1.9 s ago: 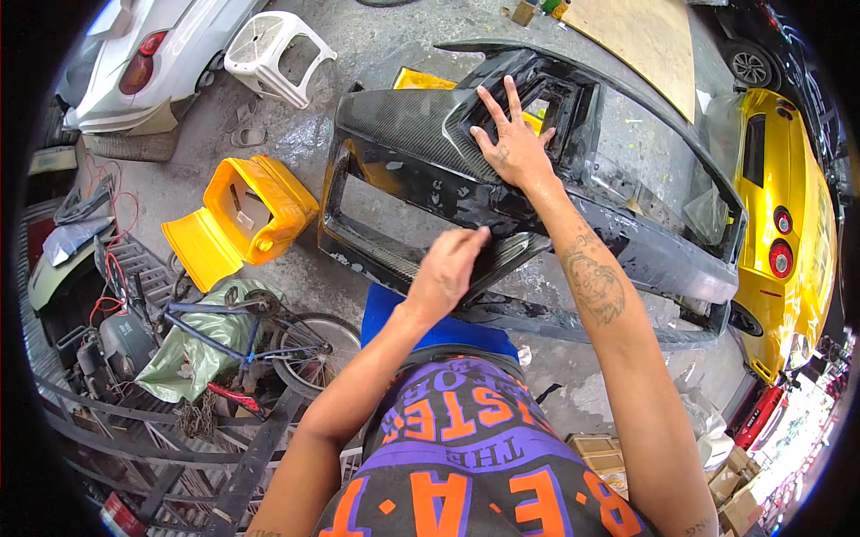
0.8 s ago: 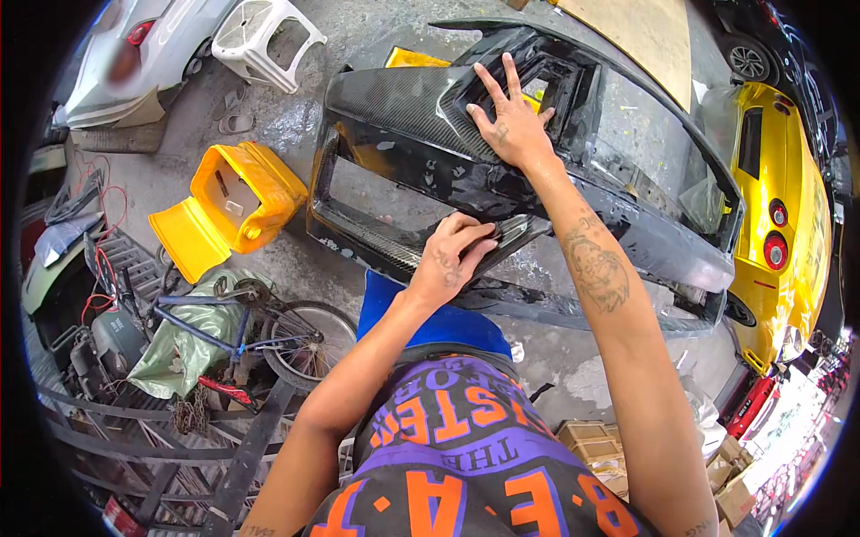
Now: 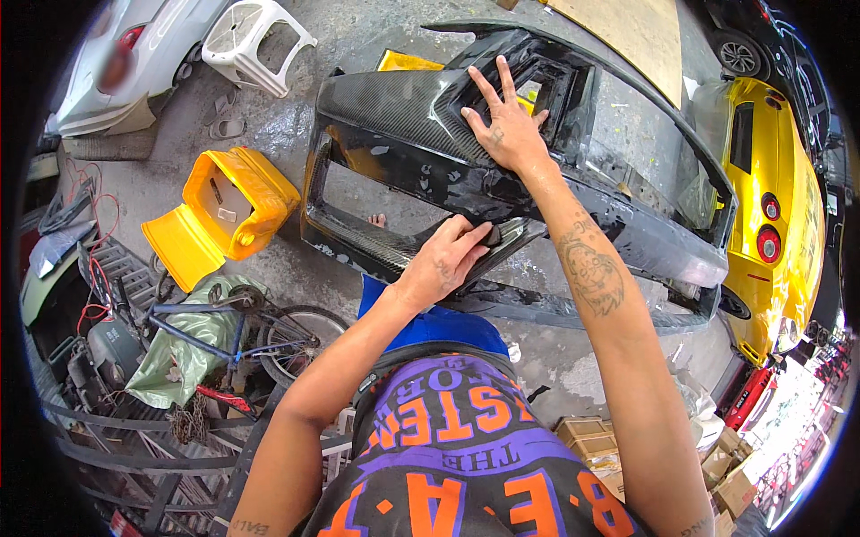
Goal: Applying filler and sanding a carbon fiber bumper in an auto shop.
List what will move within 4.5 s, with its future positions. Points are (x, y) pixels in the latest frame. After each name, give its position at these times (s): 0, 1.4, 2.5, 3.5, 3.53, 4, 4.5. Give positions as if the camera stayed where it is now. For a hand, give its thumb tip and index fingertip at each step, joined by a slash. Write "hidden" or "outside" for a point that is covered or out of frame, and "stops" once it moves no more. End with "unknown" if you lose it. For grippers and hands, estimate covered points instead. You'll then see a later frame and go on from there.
small dark gray sandpaper piece: (492, 235) (519, 222) (532, 215) (497, 233) (496, 233) (502, 238) (503, 229)
left hand: (482, 247)/(490, 227) (500, 231)/(514, 218) (516, 229)/(529, 218) (488, 234)/(489, 230) stops

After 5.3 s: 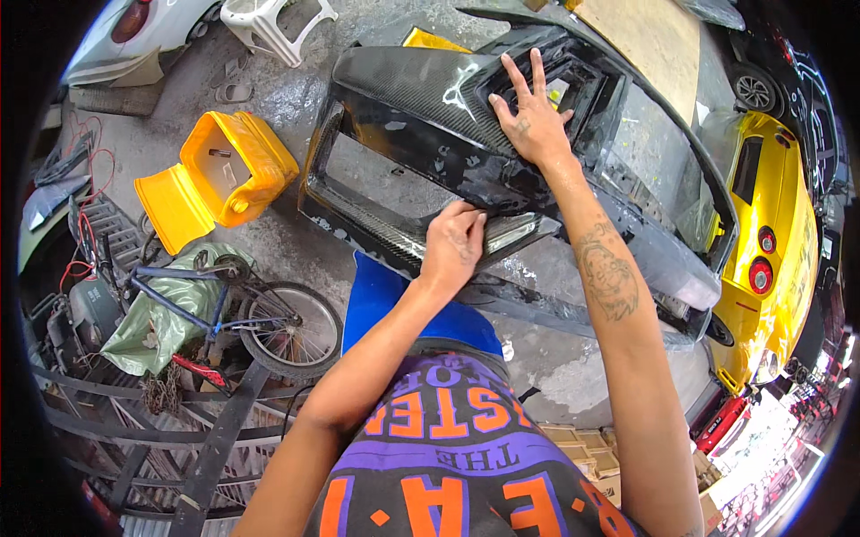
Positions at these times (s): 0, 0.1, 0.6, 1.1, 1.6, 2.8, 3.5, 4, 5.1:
small dark gray sandpaper piece: (482, 213) (514, 229) (507, 227) (497, 223) hidden (462, 216) (489, 220) (486, 213) hidden
left hand: (496, 223)/(495, 222) (502, 226)/(502, 227) (497, 220)/(495, 219) (486, 223)/(485, 222) (474, 220)/(472, 220) (466, 228)/(468, 225) (485, 221)/(485, 217) (487, 220)/(487, 218) (479, 222)/(478, 222)

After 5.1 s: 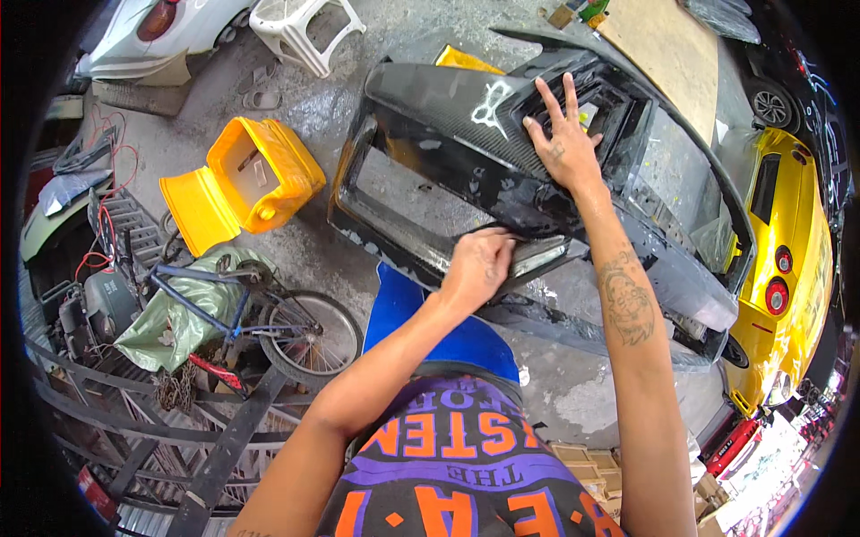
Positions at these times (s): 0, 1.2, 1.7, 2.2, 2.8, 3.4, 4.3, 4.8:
small dark gray sandpaper piece: hidden (263, 176) (254, 177) (248, 178) (215, 160) (454, 255) (437, 254) (404, 212)
left hand: (506, 237)/(505, 236) (264, 172)/(265, 170) (274, 177)/(283, 172) (261, 186)/(260, 187) (240, 166)/(239, 163) (427, 255)/(445, 253) (423, 257)/(443, 248) (394, 213)/(400, 212)
right hand: (527, 122)/(538, 79) (575, 140)/(577, 98) (619, 151)/(631, 110) (598, 142)/(608, 97) (579, 135)/(605, 95) (562, 122)/(581, 84) (540, 122)/(551, 83) (531, 119)/(545, 80)

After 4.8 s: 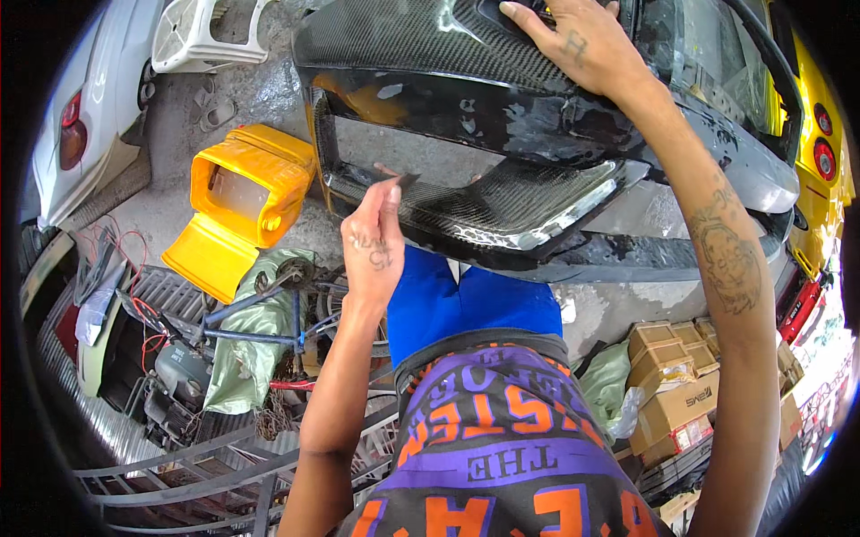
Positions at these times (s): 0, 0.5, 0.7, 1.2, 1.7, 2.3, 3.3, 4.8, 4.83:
small dark gray sandpaper piece: (403, 185) (334, 202) (333, 199) (377, 221) (370, 227) (382, 231) (330, 251) (461, 230) (461, 230)
left hand: (392, 192)/(399, 185) (316, 206)/(323, 192) (322, 207)/(322, 197) (372, 217)/(375, 210) (367, 226)/(374, 213) (381, 232)/(382, 214) (316, 252)/(317, 248) (463, 250)/(472, 217) (463, 251)/(473, 216)
right hand: (513, 13)/outside (503, 18)/outside (522, 11)/outside (530, 22)/outside (365, 155)/(366, 159) (359, 146)/(362, 155) (701, 55)/(699, 15) (685, 42)/(660, 16) (687, 41)/(663, 15)

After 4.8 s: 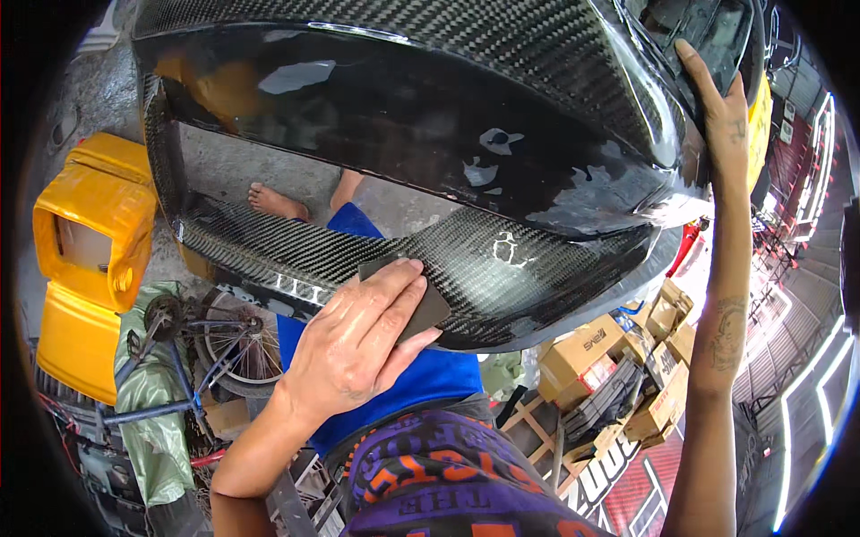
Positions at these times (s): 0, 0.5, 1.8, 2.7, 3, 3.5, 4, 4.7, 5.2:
small dark gray sandpaper piece: (410, 298) (404, 276) (362, 281) (405, 283) (436, 264) (458, 272) (468, 265) (455, 258) (445, 295)
left hand: (416, 325)/(428, 279) (412, 322)/(484, 295) (390, 300)/(340, 246) (427, 299)/(406, 282) (445, 274)/(439, 247) (479, 291)/(472, 275) (486, 291)/(475, 273) (461, 267)/(456, 244) (452, 300)/(457, 269)
right hand: (696, 72)/(682, 37) (685, 37)/(705, 37) (685, 33)/(704, 37) (676, 35)/(702, 31) (678, 32)/(712, 33) (666, 23)/(708, 27) (672, 27)/(708, 30) (672, 26)/(704, 42) (657, 17)/(688, 31)

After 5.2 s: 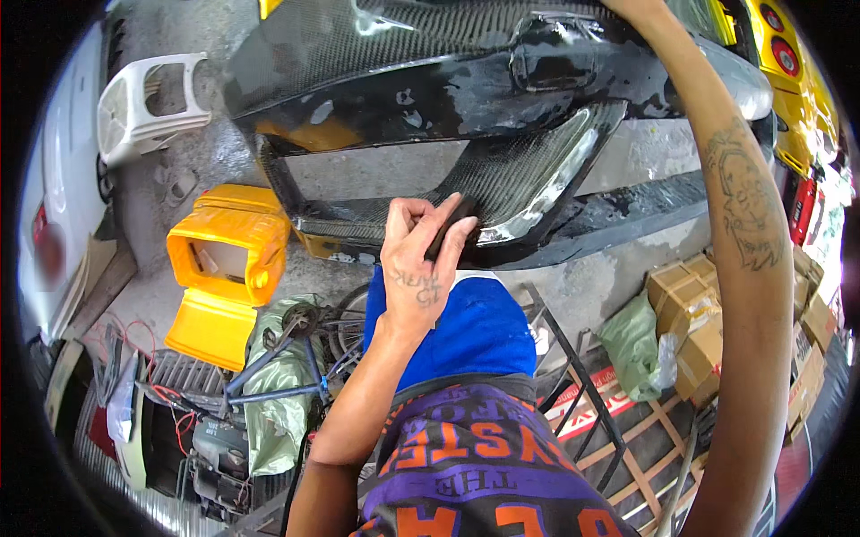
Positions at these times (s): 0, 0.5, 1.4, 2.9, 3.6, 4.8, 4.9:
small dark gray sandpaper piece: (453, 226) (473, 204) (463, 201) (470, 202) (463, 197) hidden hidden
left hand: (463, 230)/(454, 203) (481, 225)/(480, 205) (459, 222)/(463, 213) (471, 207)/(473, 204) (470, 207)/(472, 208) unknown

